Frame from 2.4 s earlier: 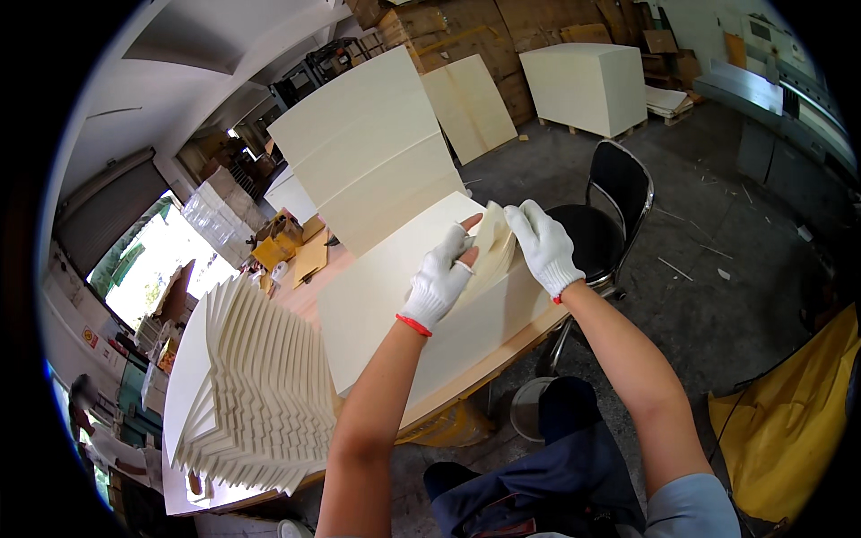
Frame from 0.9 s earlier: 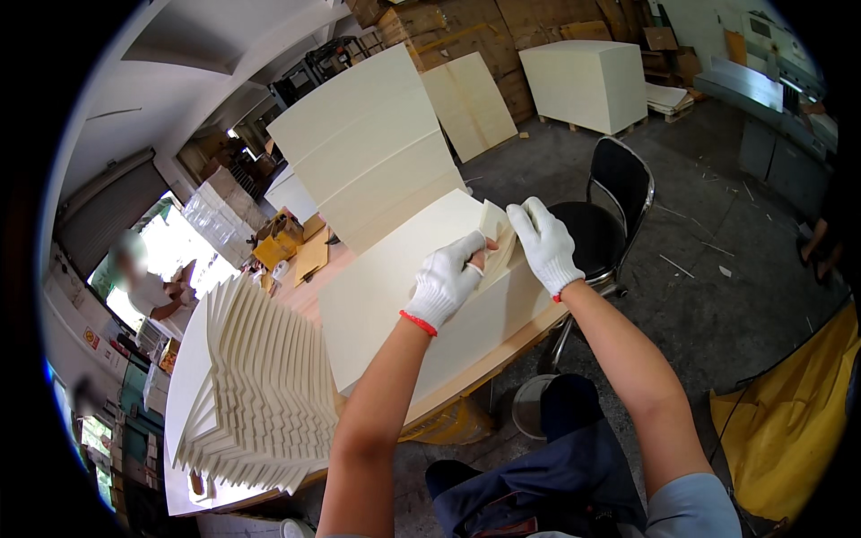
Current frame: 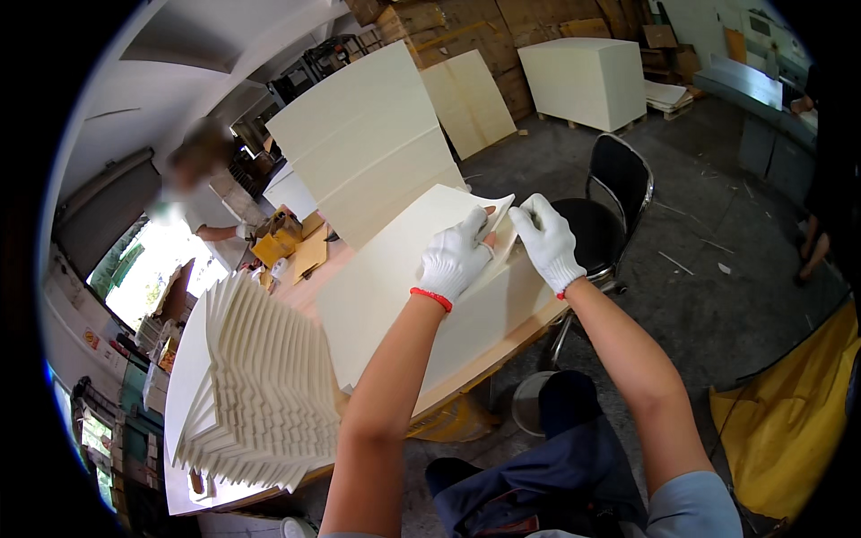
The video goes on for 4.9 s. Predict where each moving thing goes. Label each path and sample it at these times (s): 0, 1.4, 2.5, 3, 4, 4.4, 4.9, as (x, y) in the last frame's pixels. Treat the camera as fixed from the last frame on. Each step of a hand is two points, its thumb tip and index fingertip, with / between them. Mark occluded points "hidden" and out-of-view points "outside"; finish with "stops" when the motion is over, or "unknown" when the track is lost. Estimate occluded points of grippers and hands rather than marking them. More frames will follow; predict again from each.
left hand: (492, 235)/(488, 210) (487, 247)/(491, 229) (501, 262)/(496, 240) (485, 253)/(489, 212) (481, 245)/(492, 230) (487, 248)/(494, 236) (490, 250)/(493, 230)
right hand: (512, 209)/(523, 221) (517, 207)/(518, 220) (519, 208)/(523, 222) (516, 214)/(523, 226) (522, 235)/(543, 239) (515, 211)/(520, 224) (518, 212)/(522, 227)

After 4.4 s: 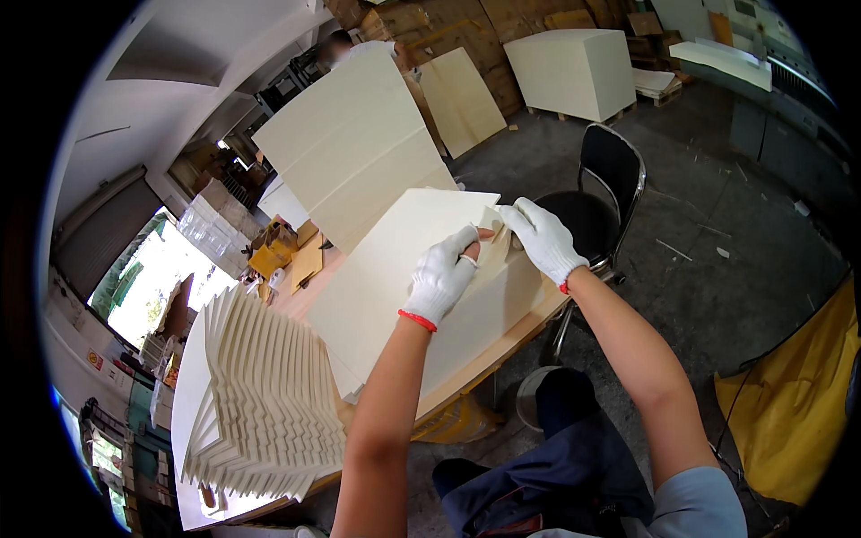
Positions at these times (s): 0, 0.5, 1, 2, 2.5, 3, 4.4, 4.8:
left hand: (478, 248)/(485, 236) (481, 250)/(483, 229) (495, 261)/(490, 239) (492, 262)/(490, 236) (485, 263)/(489, 235) (490, 248)/(486, 229) (495, 263)/(491, 243) (482, 255)/(490, 239)
right hand: (505, 209)/(511, 222) (508, 209)/(513, 224) (509, 208)/(513, 221) (509, 208)/(514, 224) (508, 216)/(517, 227) (519, 234)/(536, 235) (509, 210)/(518, 222) (507, 211)/(516, 224)

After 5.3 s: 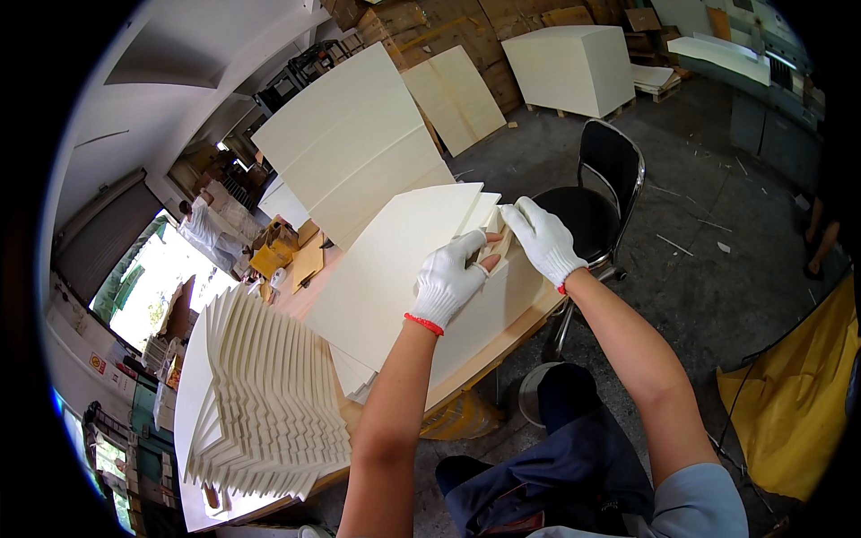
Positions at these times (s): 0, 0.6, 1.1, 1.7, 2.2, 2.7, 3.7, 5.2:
fanned bunch of cream paper sheets: (390, 268) (394, 272) (468, 345) (144, 341) (194, 372) stops
fanned bunch of cream paper sheets: hidden hidden hidden (390, 298) (390, 298) (390, 298) (399, 282) (398, 282)
left hand: (497, 260)/(494, 241) (458, 309)/(450, 281) (396, 407)/(416, 391) (161, 425)/(159, 406) (186, 405)/(193, 402) (184, 406)/(188, 400) (477, 262)/(477, 249) (480, 257)/(483, 236)
right hand: (506, 209)/(516, 219) (471, 246)/(469, 258) (610, 269)/(599, 282) (179, 378)/(193, 364) (267, 431)/(273, 432) (338, 424)/(346, 425) (492, 224)/(518, 225) (504, 208)/(513, 219)

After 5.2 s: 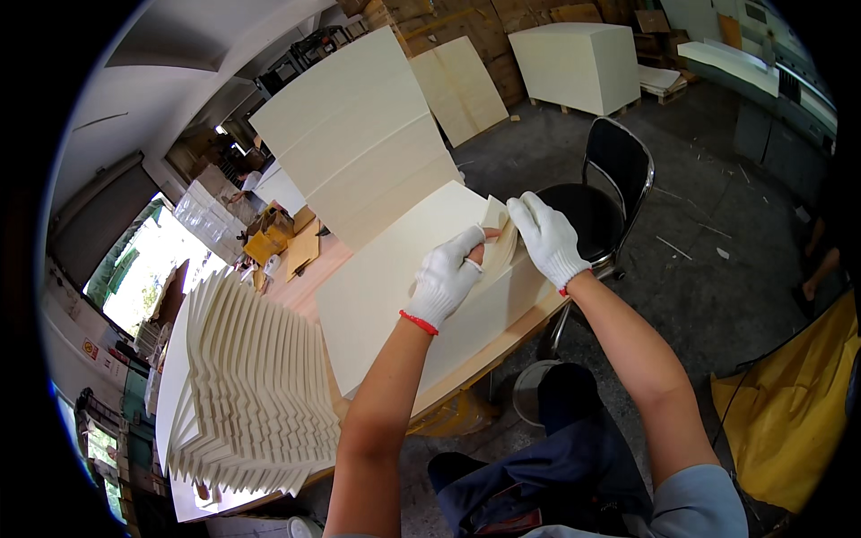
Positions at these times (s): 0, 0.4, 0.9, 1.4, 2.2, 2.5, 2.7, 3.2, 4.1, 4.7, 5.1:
left hand: (486, 252)/(489, 230) (488, 253)/(488, 232) (497, 260)/(494, 231) (489, 240)/(486, 209) (480, 248)/(498, 235) (487, 248)/(496, 235) (502, 260)/(495, 237) (491, 251)/(494, 232) (504, 262)/(498, 239) (488, 252)/(488, 212) (497, 245)/(493, 218)
right hand: (512, 202)/(520, 214) (512, 204)/(520, 215) (513, 203)/(521, 214) (514, 208)/(521, 219) (522, 234)/(539, 230) (512, 205)/(523, 222) (517, 205)/(524, 222) (516, 207)/(521, 219) stops

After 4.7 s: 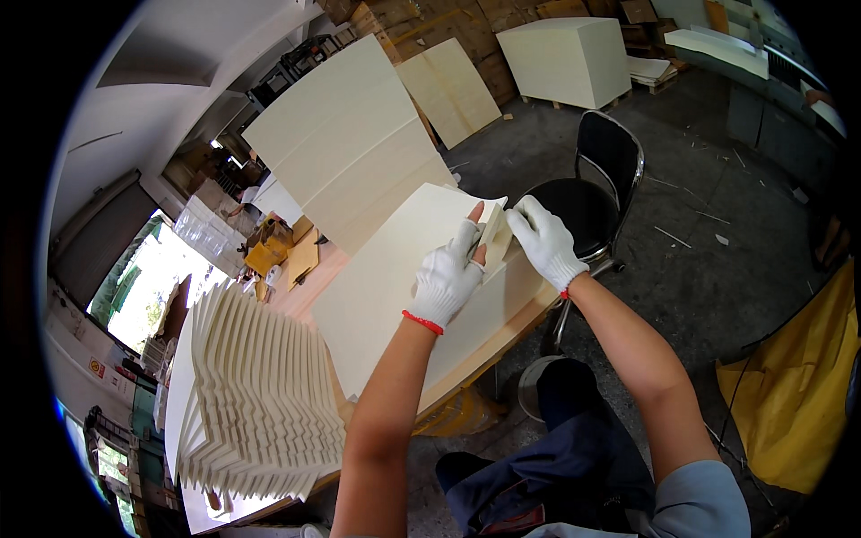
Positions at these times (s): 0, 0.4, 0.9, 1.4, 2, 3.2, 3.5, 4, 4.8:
left hand: (481, 251)/(478, 211) (490, 244)/(484, 217) (492, 262)/(482, 232) (476, 248)/(492, 235) (496, 259)/(491, 238) (480, 249)/(492, 239) (493, 258)/(494, 238) (491, 265)/(505, 233) (483, 248)/(484, 226)
right hand: (506, 211)/(516, 221) (507, 211)/(516, 222) (507, 210)/(514, 221) (513, 232)/(530, 227) (510, 207)/(515, 224) (511, 229)/(527, 227) (509, 213)/(520, 231) (522, 207)/(531, 219) (509, 240)/(531, 234)

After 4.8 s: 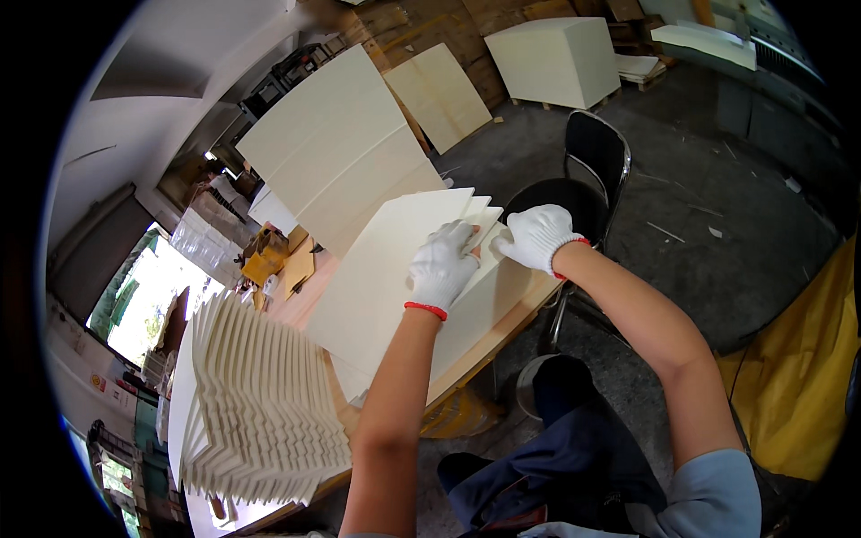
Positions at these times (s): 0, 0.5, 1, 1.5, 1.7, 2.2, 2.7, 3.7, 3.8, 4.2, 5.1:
fanned bunch of cream paper sheets: (385, 273) (384, 275) (385, 274) (384, 275) (383, 274) (383, 275) (384, 274) (384, 274) (386, 275) (395, 280) (380, 360)
left hand: (474, 250)/(474, 229) (472, 258)/(474, 239) (478, 261)/(474, 241) (480, 261)/(479, 244) (481, 261)/(479, 243) (480, 259)/(479, 240) (473, 252)/(476, 240) (473, 261)/(478, 225) (473, 261)/(472, 223) (443, 361)/(435, 337) (366, 444)/(362, 424)
right hand: (499, 241)/(521, 235) (492, 214)/(501, 229) (495, 214)/(503, 229) (495, 214)/(505, 225) (495, 215)/(505, 224) (495, 215)/(505, 223) (494, 216)/(505, 226) (509, 188)/(505, 200) (489, 204)/(481, 213) (437, 271)/(434, 273) (503, 300)/(484, 288)

